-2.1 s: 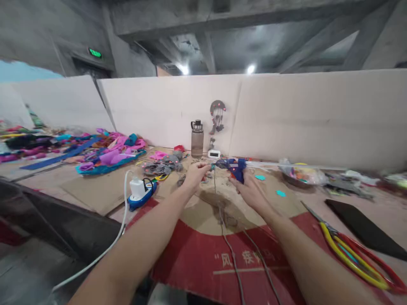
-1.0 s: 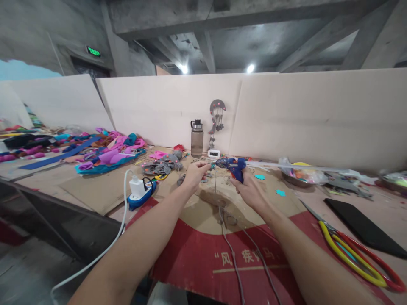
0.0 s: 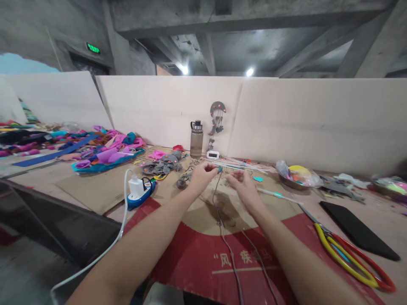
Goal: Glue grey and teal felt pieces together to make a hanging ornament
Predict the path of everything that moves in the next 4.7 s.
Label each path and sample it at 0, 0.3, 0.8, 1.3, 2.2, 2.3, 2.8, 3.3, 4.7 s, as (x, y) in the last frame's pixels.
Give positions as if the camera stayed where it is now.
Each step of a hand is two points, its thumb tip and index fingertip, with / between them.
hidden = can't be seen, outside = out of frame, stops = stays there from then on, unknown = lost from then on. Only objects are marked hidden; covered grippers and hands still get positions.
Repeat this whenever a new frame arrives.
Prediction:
grey and teal felt piece on grey string: (220, 169) (225, 173) (226, 174) (227, 175) (228, 174) (228, 174) (227, 174) (229, 176) (230, 178)
left hand: (219, 170)/(216, 171) (223, 173)/(221, 174) (224, 174)/(223, 173) (226, 176)/(225, 175) (226, 175)/(225, 174) (225, 174)/(225, 173) (225, 175)/(225, 173) (227, 176)/(229, 175) (231, 177)/(231, 179)
right hand: (230, 175)/(236, 174) (224, 177)/(232, 175) (233, 174)/(231, 179) (232, 174)/(228, 181) (232, 174)/(231, 178) (231, 175)/(233, 175) (235, 173)/(233, 176) (234, 171)/(229, 179) (232, 173)/(230, 182)

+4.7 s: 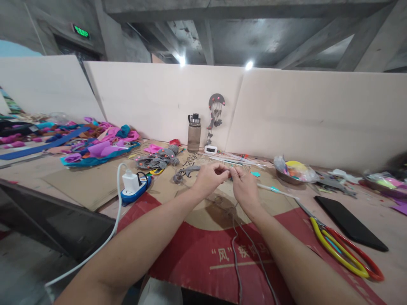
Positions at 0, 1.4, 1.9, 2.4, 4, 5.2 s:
grey and teal felt piece on grey string: (229, 173) (227, 172) (227, 172) (224, 170) (224, 180) (217, 187)
left hand: (229, 173)/(230, 174) (227, 171)/(227, 171) (226, 171)/(226, 170) (222, 169)/(222, 168) (215, 168)/(211, 177) (216, 166)/(215, 170)
right hand: (231, 168)/(229, 177) (229, 170)/(230, 178) (229, 170)/(229, 177) (227, 171)/(231, 172) (229, 177)/(227, 183) (223, 184)/(222, 190)

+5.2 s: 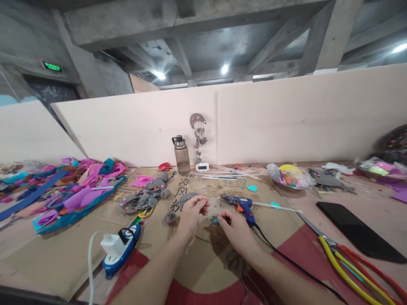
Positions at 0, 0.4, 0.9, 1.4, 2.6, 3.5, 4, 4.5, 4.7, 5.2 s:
left hand: (208, 199)/(209, 202) (218, 206)/(216, 208) (220, 208)/(216, 207) (221, 211)/(216, 208) (215, 203)/(214, 208) (220, 212)/(219, 219) (221, 215)/(219, 221) (216, 215)/(217, 213) (218, 226)/(219, 226) (220, 221)/(219, 216)
right hand: (220, 216)/(221, 223) (222, 221)/(220, 224) (221, 207)/(217, 207) (227, 204)/(226, 207) (225, 206)/(224, 218) (223, 212)/(221, 220) (230, 205)/(229, 214) (232, 203)/(228, 206) (233, 206)/(227, 211) (225, 216)/(221, 218)

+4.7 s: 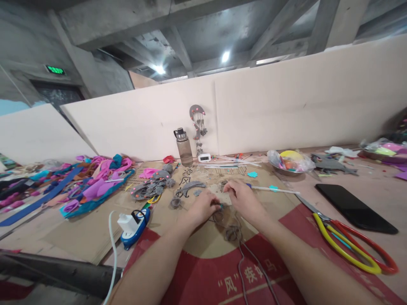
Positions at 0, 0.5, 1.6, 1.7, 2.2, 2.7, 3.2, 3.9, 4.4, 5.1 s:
grey and teal felt piece on grey string: (220, 207) (220, 199) (207, 189) (207, 189) (208, 191) (208, 189) (210, 192) (199, 182) (224, 185) (217, 189)
left hand: (219, 208)/(220, 208) (220, 203)/(219, 199) (209, 187)/(206, 188) (209, 187)/(206, 187) (206, 190)/(205, 190) (206, 192)/(204, 189) (210, 192)/(205, 193) (201, 181)/(198, 182) (225, 185)/(224, 184) (219, 187)/(216, 187)
right hand: (232, 189)/(225, 193) (224, 198)/(221, 201) (225, 193)/(220, 194) (223, 197)/(217, 198) (207, 206)/(202, 210) (204, 214)/(200, 215) (205, 223)/(201, 226) (215, 202)/(215, 208) (223, 188)/(223, 179) (224, 191)/(222, 185)

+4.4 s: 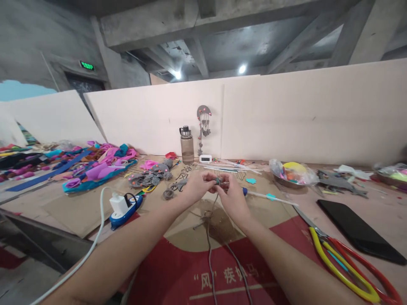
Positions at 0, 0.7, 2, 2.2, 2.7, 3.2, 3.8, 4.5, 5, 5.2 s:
blue hot glue gun: (244, 191) (244, 191) (238, 176) (237, 174) (224, 174) (221, 176) (220, 177) stops
grey and teal felt piece on grey string: (218, 180) (212, 185) (206, 179) (204, 177) (199, 172) stops
left hand: (219, 183)/(219, 181) (213, 183)/(210, 184) (207, 179)/(204, 177) (206, 177)/(203, 178) (200, 172)/(198, 175) stops

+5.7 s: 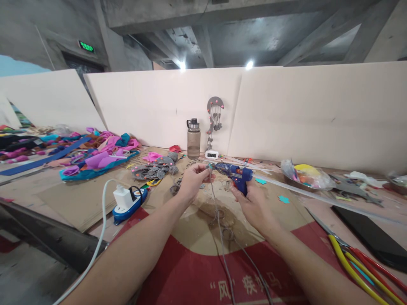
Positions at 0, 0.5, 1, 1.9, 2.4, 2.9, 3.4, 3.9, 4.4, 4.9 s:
blue hot glue gun: (239, 175) (251, 182) (265, 194) stops
grey and teal felt piece on grey string: (211, 167) (208, 169) (220, 178) (227, 181) (226, 182) (228, 183) (228, 184) stops
left hand: (214, 169)/(209, 170) (211, 171)/(208, 171) (218, 180)/(220, 180) (228, 182)/(227, 182) (227, 182)/(226, 184) (229, 183)/(229, 185) (230, 185)/(230, 187) (231, 187)/(231, 188) (229, 187)/(228, 190) (230, 187)/(227, 190)
right hand: (233, 186)/(232, 183) (245, 186)/(250, 191) (223, 186)/(230, 182) (232, 182)/(231, 187) (231, 184)/(232, 188) (232, 183)/(233, 188) (233, 184)/(235, 183) (233, 186)/(232, 189) (230, 187)/(230, 191) (230, 187)/(232, 192)

